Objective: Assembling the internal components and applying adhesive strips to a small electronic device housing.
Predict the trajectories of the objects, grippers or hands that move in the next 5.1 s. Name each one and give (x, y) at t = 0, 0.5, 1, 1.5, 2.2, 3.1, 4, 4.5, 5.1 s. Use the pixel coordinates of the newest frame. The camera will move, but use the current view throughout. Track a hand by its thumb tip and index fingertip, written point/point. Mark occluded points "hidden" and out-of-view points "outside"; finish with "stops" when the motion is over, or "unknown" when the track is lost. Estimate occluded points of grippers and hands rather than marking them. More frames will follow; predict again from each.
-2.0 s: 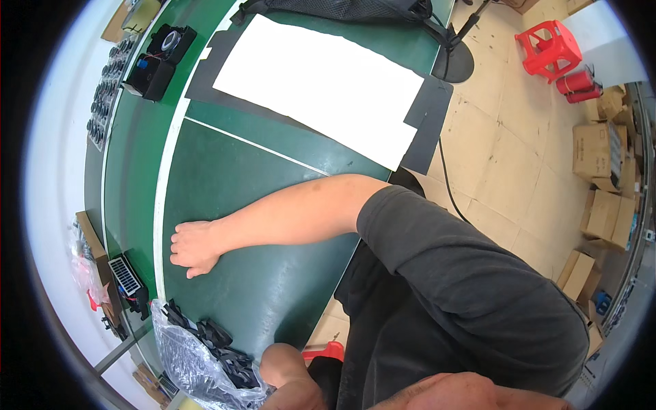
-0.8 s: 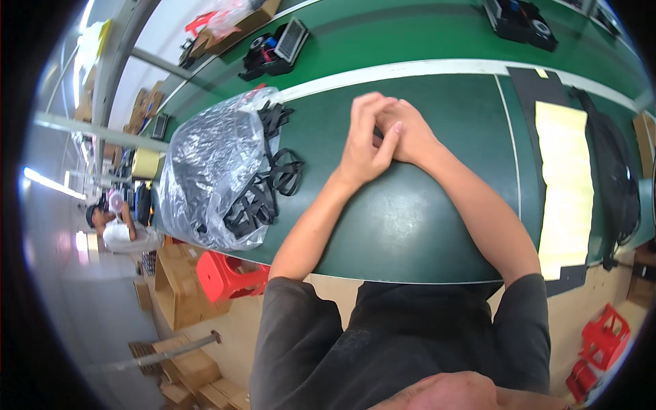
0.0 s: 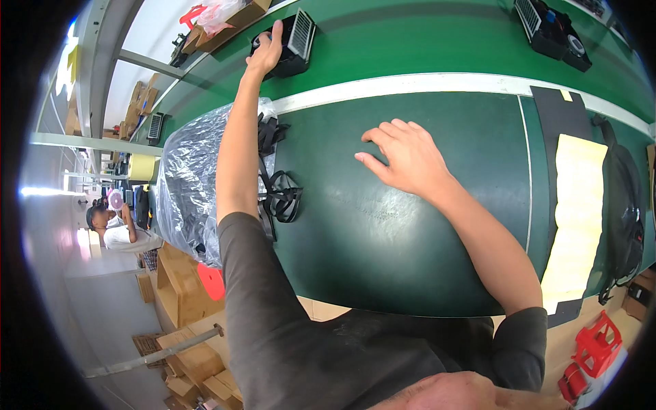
black speaker housing with solar panel: (287, 46) (317, 37) (325, 31) (371, 128) (432, 245) (434, 241) (436, 240) (434, 244) (425, 270)
yellow adhesive backing sheet: (577, 220) (577, 220) (577, 220) (577, 220) (577, 220) (567, 190) (569, 202) (566, 226) (566, 226)
left hand: (278, 23)/(266, 30) (298, 24)/(306, 16) (306, 32)/(306, 24) (332, 143)/(322, 131) (426, 254)/(409, 234) (424, 293)/(426, 250) (423, 297)/(424, 241) (422, 306)/(421, 241) (429, 219)/(453, 210)
right hand: (363, 156)/(372, 142) (358, 158)/(366, 144) (353, 156)/(362, 143) (455, 63)/(444, 71) (518, 256)/(530, 204) (549, 204)/(564, 172) (550, 223)/(563, 195) (505, 258)/(511, 235) (491, 235)/(487, 215)

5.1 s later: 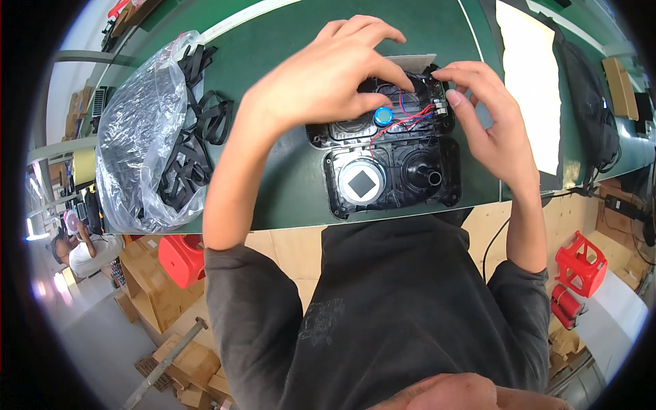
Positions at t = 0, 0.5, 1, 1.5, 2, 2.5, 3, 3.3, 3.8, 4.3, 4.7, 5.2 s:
yellow adhesive backing sheet: (532, 87) (532, 87) (532, 87) (532, 87) (532, 87) (532, 87) (532, 87) (532, 87) (532, 87) (535, 98) (536, 99) (535, 105)
left hand: (375, 97)/(401, 81) (395, 70)/(395, 59) (390, 80)/(404, 63) (386, 83)/(395, 66) (396, 88)/(400, 71) (391, 87)/(397, 77) (389, 85)/(395, 72) (386, 85)/(397, 69) (422, 135)/(403, 103) (410, 125)/(401, 116) (409, 111)/(396, 114) (406, 114)/(394, 114)
right hand: (452, 98)/(441, 76) (413, 91)/(415, 77) (437, 71)/(423, 67) (455, 81)/(432, 69) (441, 119)/(435, 94) (407, 140)/(418, 89) (535, 163)/(533, 149) (530, 182)/(532, 167) (532, 183)/(540, 173) (541, 187)/(552, 180) (546, 182)/(550, 179) (540, 190)/(546, 187)

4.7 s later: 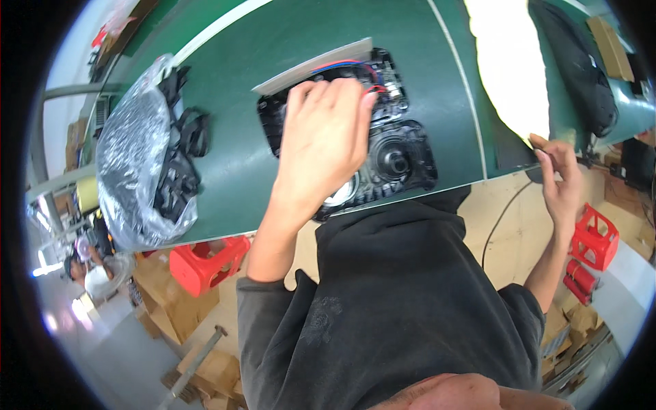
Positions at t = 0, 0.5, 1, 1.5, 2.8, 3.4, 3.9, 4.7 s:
small black adhesive strip: (537, 152) (529, 147) (382, 98) (375, 92) (371, 95) (390, 99) (392, 103) hidden
left hand: (366, 97)/(353, 103) (363, 101)/(351, 103) (370, 107)/(357, 101) (372, 111)/(361, 99) (358, 104)/(360, 96) (374, 111)/(373, 103) (378, 112)/(381, 105) (267, 102)/(266, 88)
right hand: (538, 152)/(542, 149) (532, 161)/(538, 158) (395, 102)/(398, 90) (385, 96)/(387, 81) (386, 100)/(385, 90) (403, 101)/(398, 91) (408, 103)/(404, 95) (439, 88)/(425, 76)

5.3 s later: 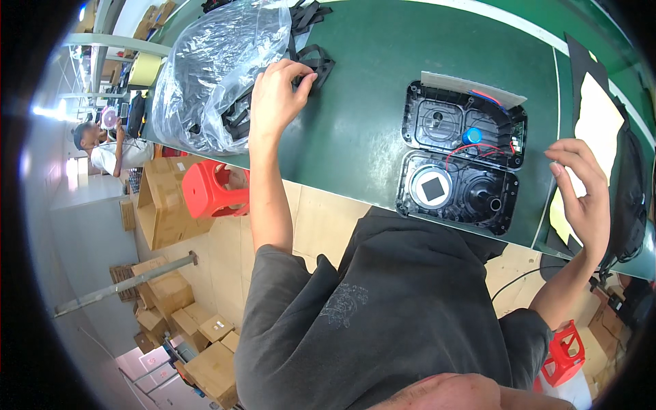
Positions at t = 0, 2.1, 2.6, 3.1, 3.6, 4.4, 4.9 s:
black speaker housing with solar panel: (461, 154) (455, 156) (454, 157) (450, 157) (450, 153) (479, 78) outside
black loop strap: (316, 68) (516, 114) (522, 115) (528, 118) (538, 117) (491, 5) hidden
left hand: (311, 78)/(306, 71) (484, 126)/(490, 118) (486, 128)/(503, 116) (493, 141)/(508, 116) (389, 221)/(401, 160) (449, 140)/(447, 114) outside
right hand: (556, 167)/(552, 156) (525, 119)/(519, 109) (522, 124)/(519, 116) (541, 125)/(538, 117) (566, 169)/(572, 143) (482, 219)/(489, 214) (483, 209)/(490, 204)

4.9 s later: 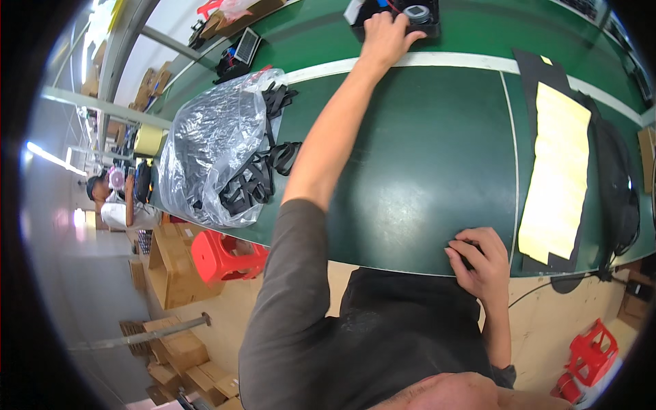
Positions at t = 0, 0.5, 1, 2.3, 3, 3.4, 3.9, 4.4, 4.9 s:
black speaker housing with solar panel: (397, 16) (438, 27) (438, 27) (438, 27) (438, 27) (438, 27) hidden hidden hidden
black speaker housing with solar panel: (239, 55) (239, 55) (247, 52) (291, 34) (296, 3) (369, 117) (414, 211) (408, 219) (406, 219)
left hand: (423, 40)/(405, 26) (316, 12)/(306, 6) (227, 59)/(227, 60) (274, 42)/(278, 28) (280, 18)/(279, 10) (332, 130)/(346, 112) (409, 224)/(402, 217) (406, 229)/(391, 221) (399, 251)/(391, 220)
right hand: (452, 249)/(457, 244) (471, 249)/(475, 247) (463, 256)/(480, 246) (464, 250)/(476, 245) (464, 244)/(473, 238) (457, 243)/(469, 232) (453, 245)/(487, 198) (451, 193)/(461, 176) (454, 187)/(458, 172)

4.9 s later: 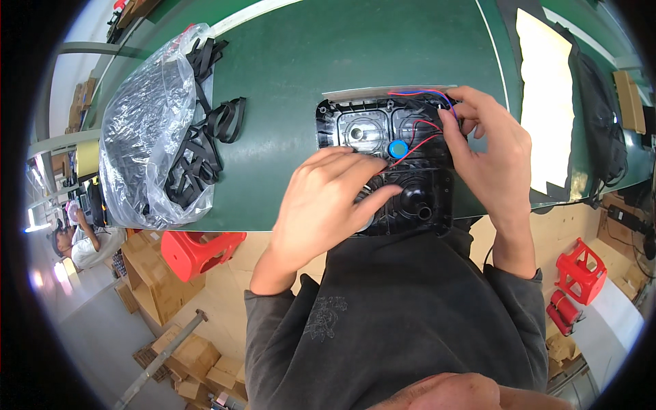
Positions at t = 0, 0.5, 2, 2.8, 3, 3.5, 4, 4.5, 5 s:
black speaker housing with solar panel: (390, 162) (399, 160) (403, 163) (399, 160) (398, 156) (407, 152) (406, 147) (405, 150) (402, 153)
left hand: (390, 202)/(374, 167) (396, 240)/(381, 162) (441, 174)/(431, 103) (381, 242)/(378, 171) (387, 233)/(384, 159) (399, 223)/(389, 150) (404, 236)/(393, 144) (401, 235)/(391, 147) (392, 225)/(393, 151)
right hand: (447, 118)/(452, 100) (453, 101)/(452, 97) (436, 169)/(457, 122) (423, 168)/(442, 103) (423, 164)/(443, 105) (441, 142)/(456, 91) (436, 140)/(453, 99) (422, 153)/(448, 109) (430, 159)/(454, 117)

